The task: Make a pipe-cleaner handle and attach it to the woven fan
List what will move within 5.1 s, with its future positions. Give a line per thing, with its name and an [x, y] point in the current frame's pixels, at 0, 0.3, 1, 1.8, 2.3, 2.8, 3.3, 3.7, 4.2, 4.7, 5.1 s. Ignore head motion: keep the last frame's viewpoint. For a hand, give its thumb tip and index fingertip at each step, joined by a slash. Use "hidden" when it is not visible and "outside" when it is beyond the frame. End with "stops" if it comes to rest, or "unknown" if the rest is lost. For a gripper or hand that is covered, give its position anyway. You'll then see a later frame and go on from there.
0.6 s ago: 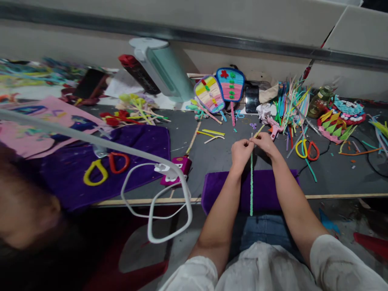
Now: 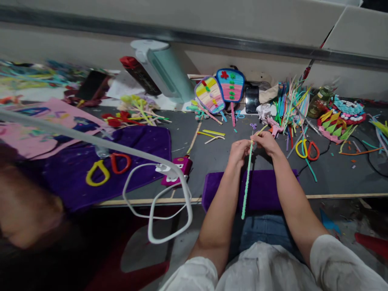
green and yellow pipe-cleaner handle: [247, 179] [248, 175] [251, 173] [248, 173] stops

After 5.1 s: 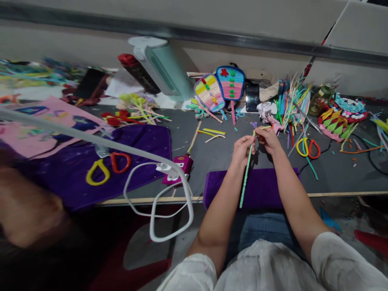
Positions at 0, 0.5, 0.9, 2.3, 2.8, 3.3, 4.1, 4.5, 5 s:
green and yellow pipe-cleaner handle: [247, 170] [249, 171] [246, 170] [251, 171] [249, 171] [253, 172] [251, 172] [248, 171] [256, 173]

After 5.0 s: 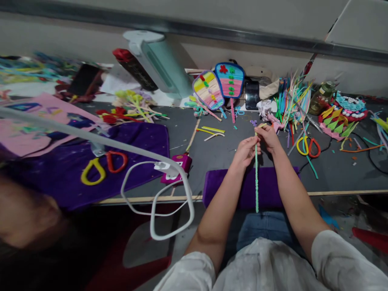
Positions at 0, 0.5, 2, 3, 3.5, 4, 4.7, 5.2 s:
green and yellow pipe-cleaner handle: [256, 171] [253, 170] [249, 173] [250, 173] [248, 172] [252, 173] [248, 171] [253, 172]

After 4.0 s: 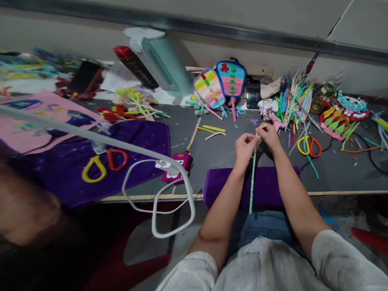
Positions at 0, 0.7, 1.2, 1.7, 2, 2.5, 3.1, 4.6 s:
right hand: [256, 129]/[259, 133] [256, 129]/[259, 131] [256, 129]/[259, 133] [256, 128]/[258, 131] [256, 128]/[256, 130] [257, 130]/[259, 132] [259, 129]/[262, 131] [262, 124]/[263, 126]

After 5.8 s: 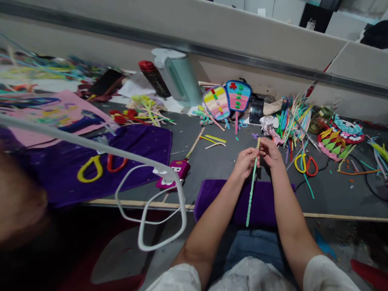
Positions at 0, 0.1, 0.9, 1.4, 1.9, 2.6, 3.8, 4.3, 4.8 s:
right hand: [260, 141]/[260, 141] [260, 141]/[260, 141] [261, 141]/[263, 142] [263, 141]/[265, 142] [263, 139]/[265, 141] [265, 136]/[267, 141] stops

